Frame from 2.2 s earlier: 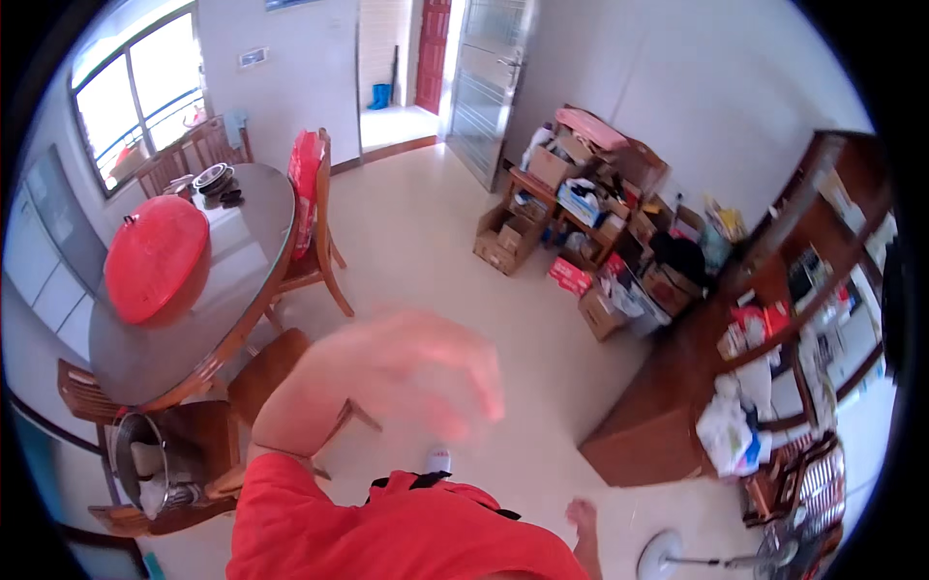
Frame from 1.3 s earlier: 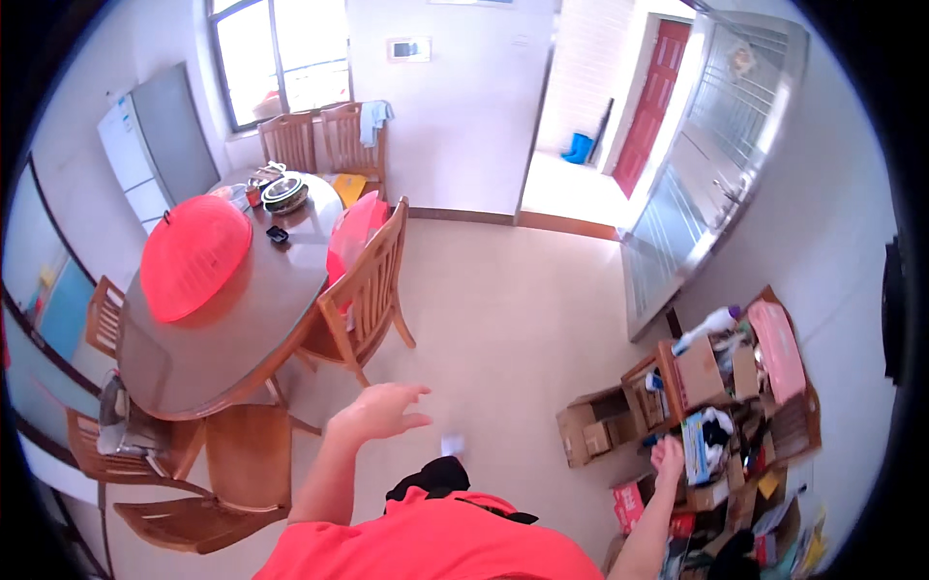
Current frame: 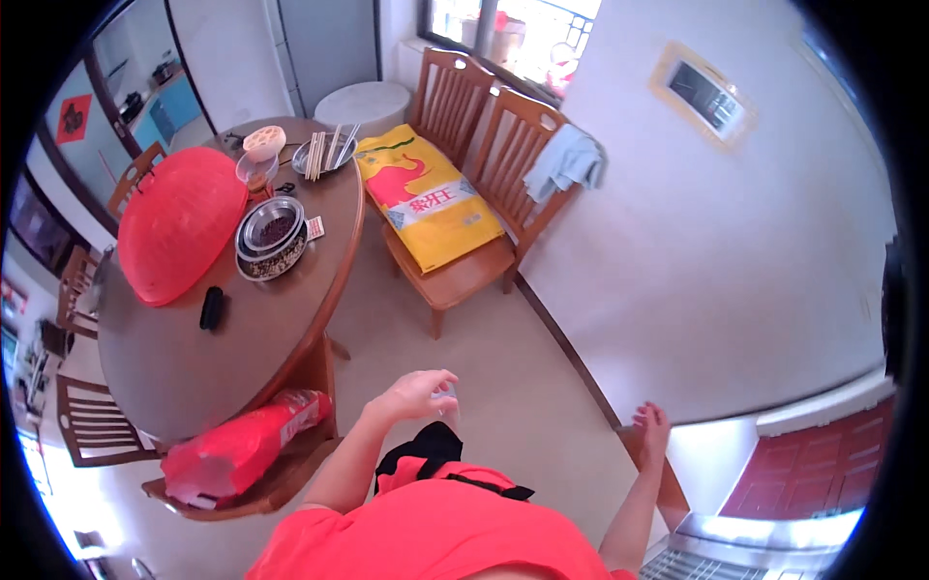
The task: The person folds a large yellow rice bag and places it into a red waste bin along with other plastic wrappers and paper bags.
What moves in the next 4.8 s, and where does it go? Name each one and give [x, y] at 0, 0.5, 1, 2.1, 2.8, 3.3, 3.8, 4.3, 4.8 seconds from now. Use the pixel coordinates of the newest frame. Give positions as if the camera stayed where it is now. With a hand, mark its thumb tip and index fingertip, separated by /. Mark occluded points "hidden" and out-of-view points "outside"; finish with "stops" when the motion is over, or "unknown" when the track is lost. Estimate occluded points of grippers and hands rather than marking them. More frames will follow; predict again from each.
yellow rice bag with red elephant print: [420, 193] [420, 193] [420, 193] [427, 215] [414, 200] [406, 192] [401, 184] stops
left hand: [456, 403]/[456, 381] [408, 264]/[401, 266] [392, 245]/[378, 260] [411, 264]/[411, 273] [414, 252]/[413, 261] [420, 242]/[415, 246] [430, 230]/[421, 228] [438, 226]/[423, 215] [432, 218]/[423, 215]
right hand: [647, 414]/[644, 410] [530, 296]/[533, 296] [486, 227]/[497, 222] [504, 248]/[508, 253] [378, 194]/[374, 198] [389, 150]/[382, 156] [407, 146]/[397, 151] [407, 156]/[401, 159] [399, 137]/[391, 139]

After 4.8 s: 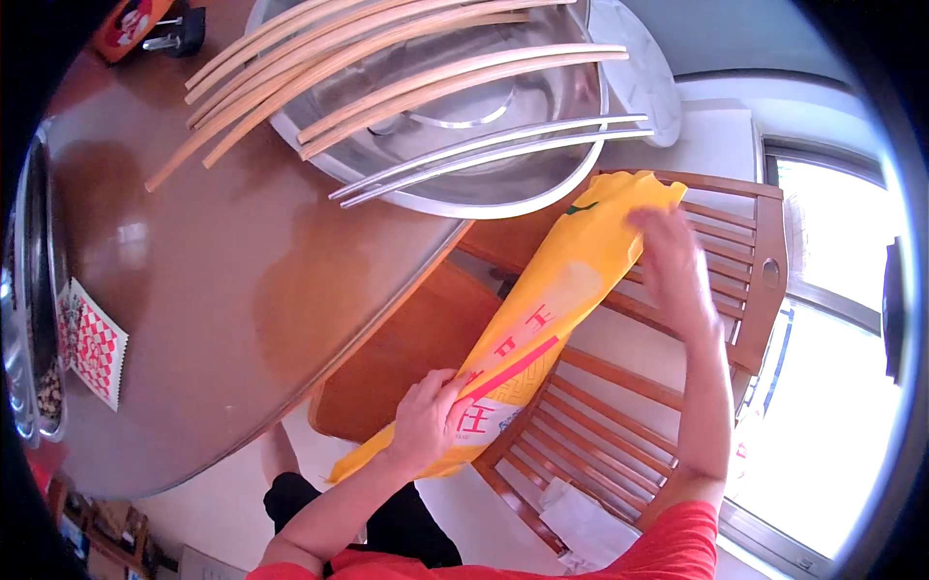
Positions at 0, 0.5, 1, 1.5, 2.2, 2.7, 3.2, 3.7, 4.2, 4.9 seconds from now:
yellow rice bag with red elephant print: [528, 331] [546, 329] [541, 331] [550, 330] [500, 314] [475, 333] [456, 325] [482, 328] [459, 347] [469, 351]
left hand: [464, 400]/[465, 376] [464, 413]/[471, 392] [424, 386]/[423, 379] [521, 316]/[514, 286] [481, 236]/[473, 206] [481, 258]/[494, 231] [477, 251]/[494, 223] [476, 247]/[493, 223] [464, 308]/[485, 280] [390, 396]/[413, 373]
right hand: [644, 245]/[635, 224] [671, 181]/[662, 170] [681, 169]/[676, 164] [673, 161]/[669, 161] [548, 213]/[585, 187] [496, 265]/[520, 247] [549, 259]/[573, 250] [514, 369]/[543, 350] [487, 377]/[513, 361] [468, 449]/[488, 432]

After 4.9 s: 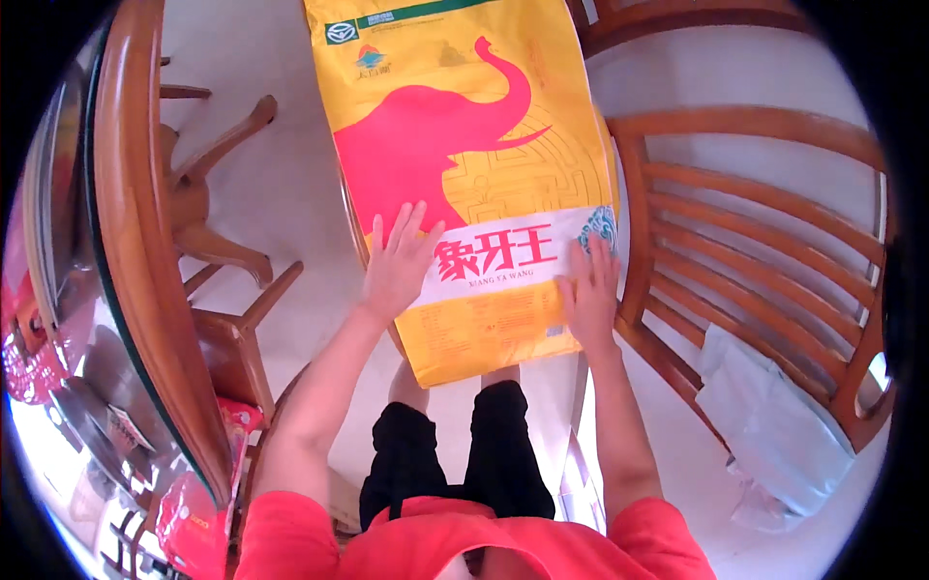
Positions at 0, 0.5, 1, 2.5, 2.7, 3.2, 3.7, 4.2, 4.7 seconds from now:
yellow rice bag with red elephant print: [467, 162] [478, 167] [480, 166] [494, 163] [492, 168] [490, 126] [492, 113] stops
left hand: [433, 262]/[435, 225] [440, 348]/[435, 310] [420, 359]/[442, 330] [403, 319]/[432, 314] [403, 321]/[421, 306] [389, 248]/[388, 257] [495, 245]/[499, 211] [491, 247]/[495, 211] [483, 251]/[472, 206]
right hand: [564, 274]/[576, 241] [558, 268]/[569, 238] [602, 315]/[586, 290] [587, 311]/[560, 304] [591, 317]/[570, 303] [597, 236]/[599, 244] [595, 244]/[597, 252] [567, 204]/[591, 170] [603, 221]/[624, 209]

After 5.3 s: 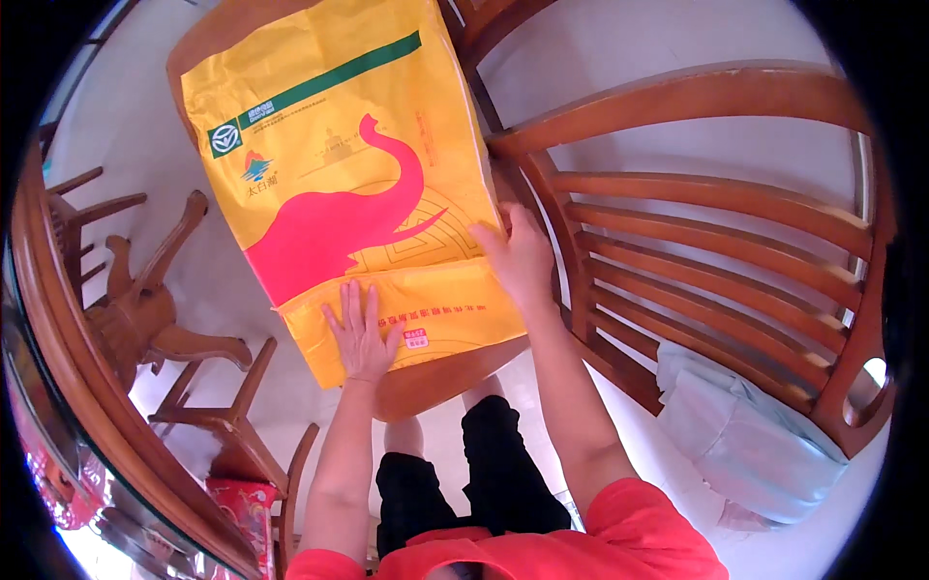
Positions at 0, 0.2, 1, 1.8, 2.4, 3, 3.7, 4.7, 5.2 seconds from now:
yellow rice bag with red elephant print: [356, 191] [359, 188] [356, 189] [362, 187] [356, 191] [357, 188] [359, 191] [393, 238] [379, 239]
right hand: [488, 218]/[498, 220] [468, 213]/[482, 203] [449, 136]/[454, 133] [510, 289]/[517, 274] [501, 314]/[503, 300] [514, 311]/[527, 300] [494, 269]/[495, 238] [534, 318]/[512, 302] [527, 320]/[521, 294]

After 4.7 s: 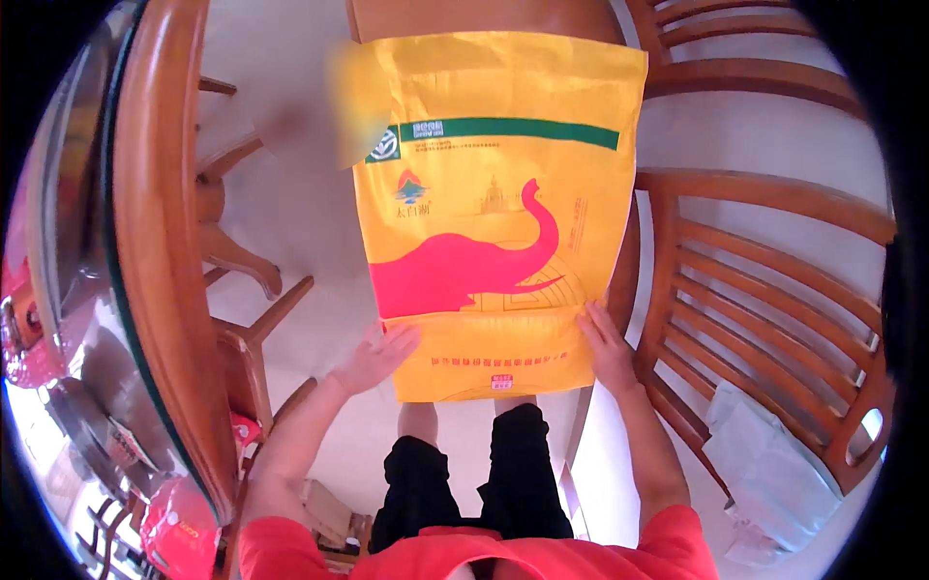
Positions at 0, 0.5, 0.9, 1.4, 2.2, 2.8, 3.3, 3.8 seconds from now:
yellow rice bag with red elephant print: [496, 220] [492, 215] [498, 186] [495, 192] [491, 194] [488, 207] [492, 272] [495, 270]
left hand: [390, 355]/[413, 339] [379, 318]/[387, 311] [371, 272]/[370, 278] [470, 249]/[473, 210] [430, 256]/[421, 211] [434, 299]/[423, 244] [407, 372]/[422, 347] [408, 363]/[416, 344]
right hand: [596, 339]/[582, 318] [596, 337]/[595, 313] [590, 295]/[593, 297] [598, 305]/[612, 294] [565, 246]/[593, 211] [567, 275]/[585, 238] [569, 314]/[583, 282] [590, 307]/[592, 282]

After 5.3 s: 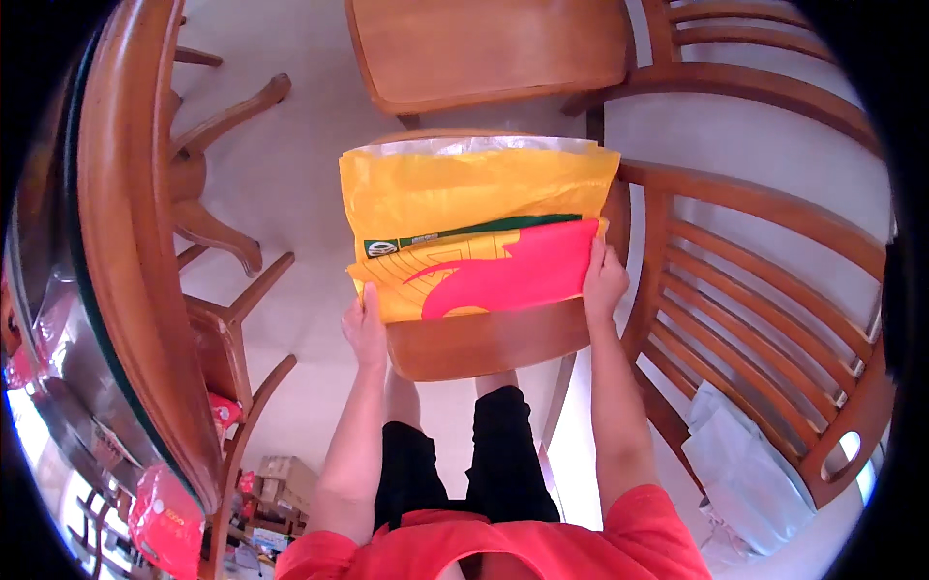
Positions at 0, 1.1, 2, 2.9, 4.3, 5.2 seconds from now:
yellow rice bag with red elephant print: [479, 232] [486, 217] [484, 217] [492, 198] stops
left hand: [369, 286]/[376, 302] [377, 253]/[349, 227] [439, 291]/[455, 246] [425, 221]/[411, 202] [442, 255]/[438, 191] [436, 252]/[427, 189]
right hand: [598, 243]/[595, 256] [602, 251]/[616, 246] [512, 257]/[527, 218] [558, 258]/[556, 237] [603, 198]/[600, 211] [551, 227]/[596, 199]

